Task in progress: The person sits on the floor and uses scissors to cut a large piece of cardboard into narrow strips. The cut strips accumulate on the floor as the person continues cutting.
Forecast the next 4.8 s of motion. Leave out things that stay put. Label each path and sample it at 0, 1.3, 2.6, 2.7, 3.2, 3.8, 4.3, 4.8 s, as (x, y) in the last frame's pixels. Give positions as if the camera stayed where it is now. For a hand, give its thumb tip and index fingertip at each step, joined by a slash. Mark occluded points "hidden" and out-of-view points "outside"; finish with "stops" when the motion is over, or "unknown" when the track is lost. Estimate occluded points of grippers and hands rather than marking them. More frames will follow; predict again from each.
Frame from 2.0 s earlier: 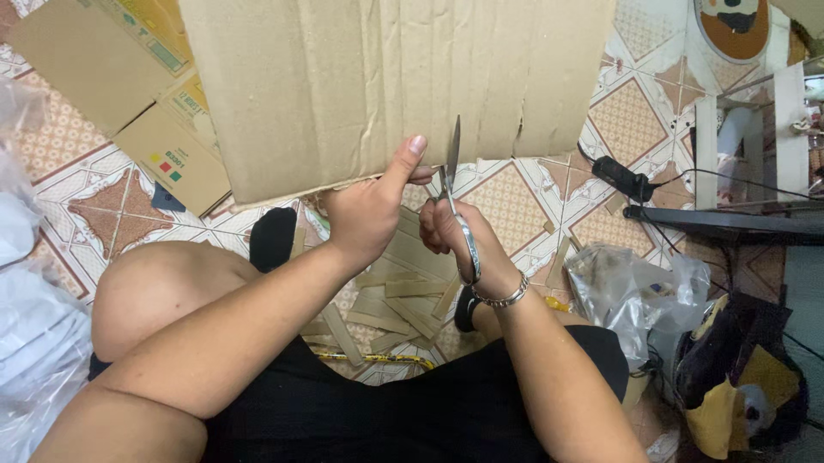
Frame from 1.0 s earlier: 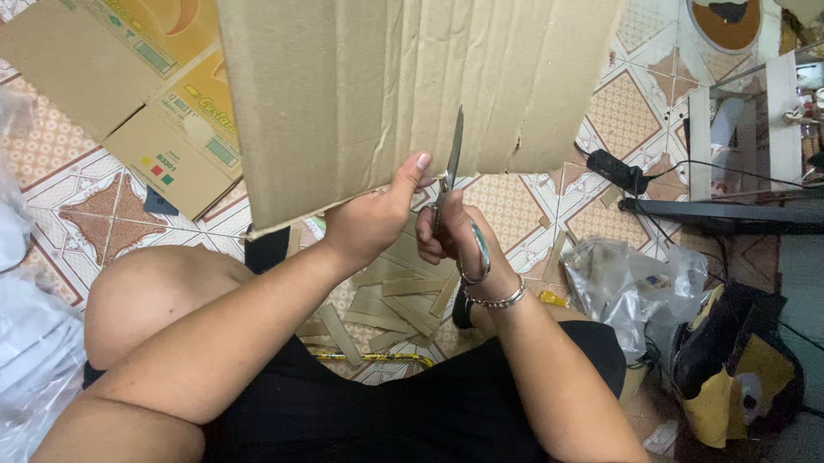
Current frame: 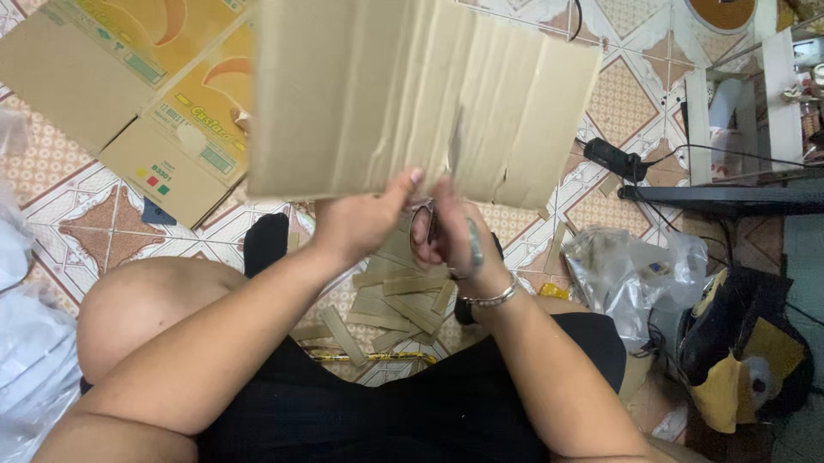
large plain brown cardboard sheet: (415, 103) (421, 100) (407, 70) (404, 68) (423, 89) (443, 113) (443, 114) (475, 109)
metal scissors: (452, 183) (456, 182) (424, 192) (424, 192) (433, 183) (448, 180) (452, 180) (476, 165)
left hand: (414, 173)/(405, 180) (416, 174)/(422, 181) (403, 148)/(408, 177) (402, 147)/(404, 171) (414, 163)/(412, 198) (426, 179)/(425, 215) (423, 189)/(434, 213) (375, 176)/(387, 160)
right hand: (444, 180)/(423, 238) (439, 176)/(434, 231) (417, 197)/(414, 244) (412, 196)/(415, 249) (436, 182)/(407, 226) (450, 178)/(420, 232) (442, 180)/(430, 242) (463, 164)/(452, 227)

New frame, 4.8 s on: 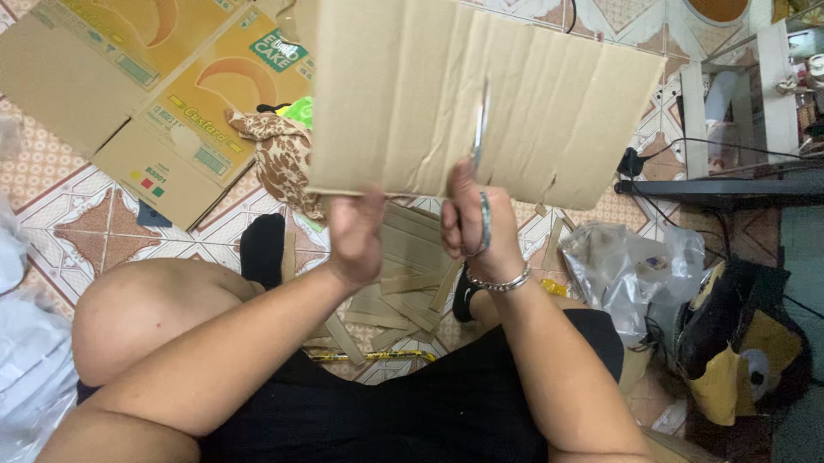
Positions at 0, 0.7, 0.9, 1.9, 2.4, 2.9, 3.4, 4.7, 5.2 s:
large plain brown cardboard sheet: (474, 105) (438, 32) (455, 47) (472, 61) (480, 59) (492, 65) (474, 79) (511, 110) (526, 115)
metal scissors: (475, 162) (438, 209) (441, 195) (445, 189) (446, 184) (450, 180) (456, 186) (479, 163) (488, 167)
left hand: (374, 174)/(386, 158) (347, 95)/(334, 97) (366, 118)/(357, 122) (379, 131)/(370, 127) (386, 136)/(376, 131) (399, 146)/(390, 148) (394, 146)/(387, 139) (416, 173)/(404, 165) (422, 186)/(413, 179)
right hand: (462, 161)/(452, 224) (422, 212)/(432, 246) (425, 198)/(428, 234) (432, 191)/(428, 234) (428, 187)/(430, 239) (443, 180)/(431, 237) (476, 172)/(438, 241) (487, 176)/(437, 220) (497, 174)/(442, 213)

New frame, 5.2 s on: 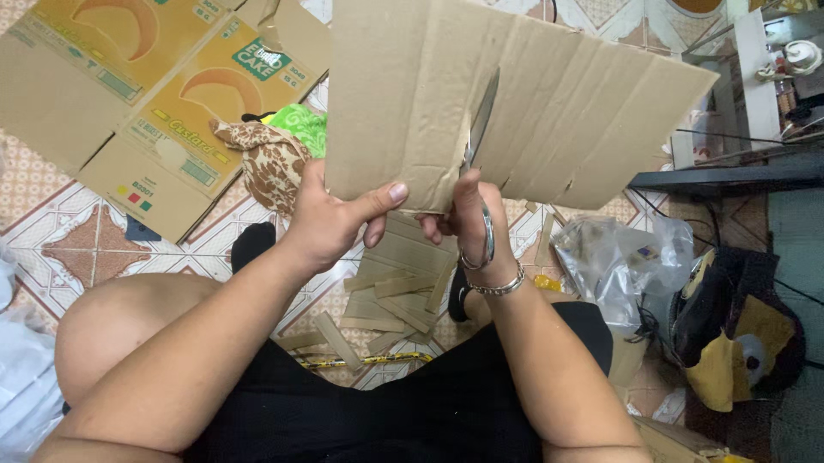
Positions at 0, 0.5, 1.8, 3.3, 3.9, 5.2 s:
large plain brown cardboard sheet: (502, 111) (501, 105) (441, 57) (489, 116) (495, 123) (441, 59)
metal scissors: (467, 165) (466, 155) (412, 196) (426, 190) (431, 187) (397, 214)
left hand: (402, 188)/(394, 182) (385, 161)/(395, 162) (364, 138)/(358, 128) (399, 176)/(378, 148) (402, 187)/(390, 158) (329, 115)/(344, 116)
right hand: (476, 172)/(426, 213) (457, 155)/(443, 217) (394, 200)/(408, 258) (423, 193)/(408, 246) (410, 185)/(409, 247) (377, 222)/(402, 266)

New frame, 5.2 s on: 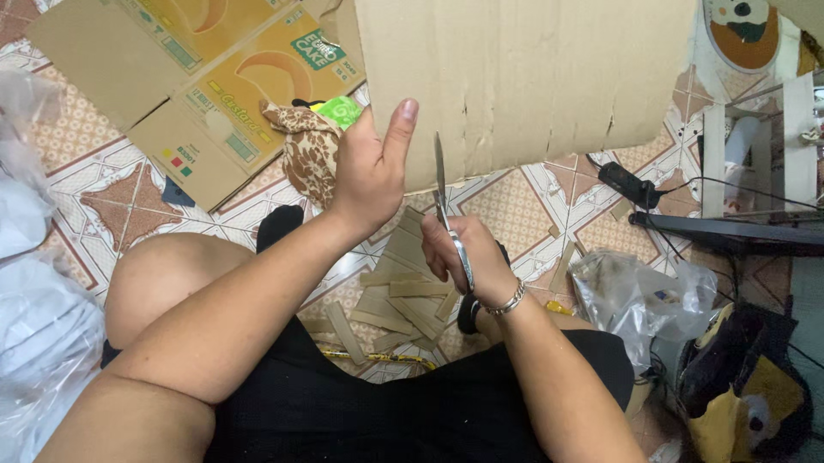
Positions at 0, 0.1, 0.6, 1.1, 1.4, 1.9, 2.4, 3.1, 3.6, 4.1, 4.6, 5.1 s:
large plain brown cardboard sheet: (525, 71) (526, 71) (542, 78) (529, 84) (563, 126) (546, 120) (567, 152) (580, 134) (486, 36) (549, 76) (548, 88) (549, 91)
metal scissors: (443, 212) (442, 211) (452, 208) (447, 203) (464, 199) (459, 199) (472, 198) (485, 184) (442, 226) (433, 214) (441, 210) (448, 205)
left hand: (408, 106)/(415, 110) (404, 102)/(417, 105) (420, 113)/(432, 112) (418, 107)/(416, 115) (448, 141)/(449, 136) (445, 138)/(445, 134) (458, 164)/(461, 166) (437, 152)/(426, 165) (352, 77)/(365, 101) (404, 117)/(400, 137) (419, 124)/(414, 137) (432, 139)/(425, 149)
right hand: (424, 216)/(437, 264) (422, 216)/(438, 269) (443, 210)/(432, 260) (441, 204)/(433, 263) (467, 199)/(438, 249) (453, 201)/(440, 255) (474, 204)/(436, 254) (478, 184)/(460, 238) (423, 235)/(432, 268) (418, 218)/(423, 256) (429, 215)/(421, 266) (434, 209)/(434, 263)

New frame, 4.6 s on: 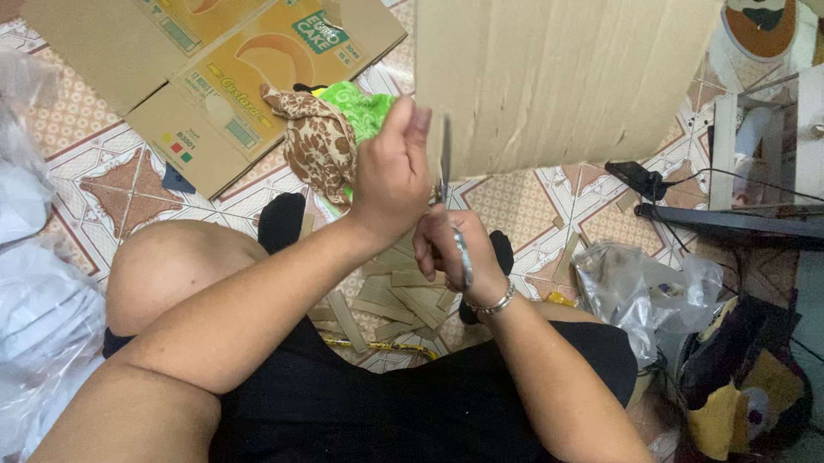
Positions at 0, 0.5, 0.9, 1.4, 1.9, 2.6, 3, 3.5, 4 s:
large plain brown cardboard sheet: (556, 75) (558, 77) (597, 110) (598, 122) (539, 83) (287, 9) (300, 38) (273, 50) (281, 53)
metal scissors: (444, 201) (451, 195) (463, 190) (478, 190) (468, 235) (484, 186) (463, 178) (465, 176) (471, 173)
left hand: (423, 111)/(418, 125) (436, 128)/(428, 138) (448, 142)/(439, 156) (460, 168)/(453, 178) (429, 146)/(432, 142) (414, 91)/(409, 84) (437, 116)/(437, 124) (448, 126)/(439, 119) (453, 134)/(447, 134)
right hand: (432, 206)/(424, 257) (437, 200)/(436, 254) (447, 194)/(445, 243) (463, 189)/(465, 248) (454, 262)/(494, 267) (464, 198)/(464, 210) (443, 176)/(438, 203) (449, 173)/(443, 223) (460, 168)/(443, 222)

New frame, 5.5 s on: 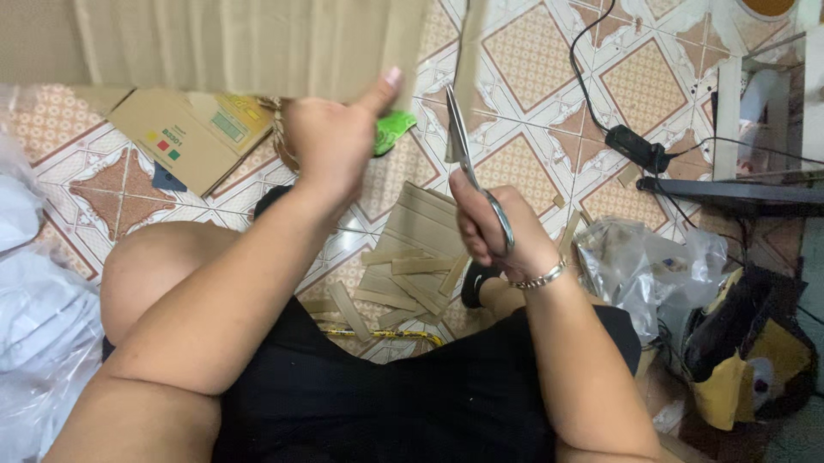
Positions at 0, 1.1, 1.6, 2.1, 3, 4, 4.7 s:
large plain brown cardboard sheet: (212, 28) (283, 37) (293, 52) (299, 58) (291, 66) (301, 48) (294, 53)
metal scissors: (469, 172) (503, 166) (468, 176) (472, 165) (471, 169) (480, 172) (464, 164)
left hand: (397, 85)/(375, 120) (403, 101)/(406, 104) (430, 117)/(433, 118) (432, 132)/(432, 161) (435, 138)/(435, 154) (441, 152)/(426, 152) (446, 147)/(436, 140)
right hand: (456, 175)/(475, 233) (485, 157)/(466, 192) (451, 174)/(446, 214) (464, 163)/(447, 224) (458, 168)/(455, 229) (503, 160)/(455, 219) (451, 168)/(439, 221)

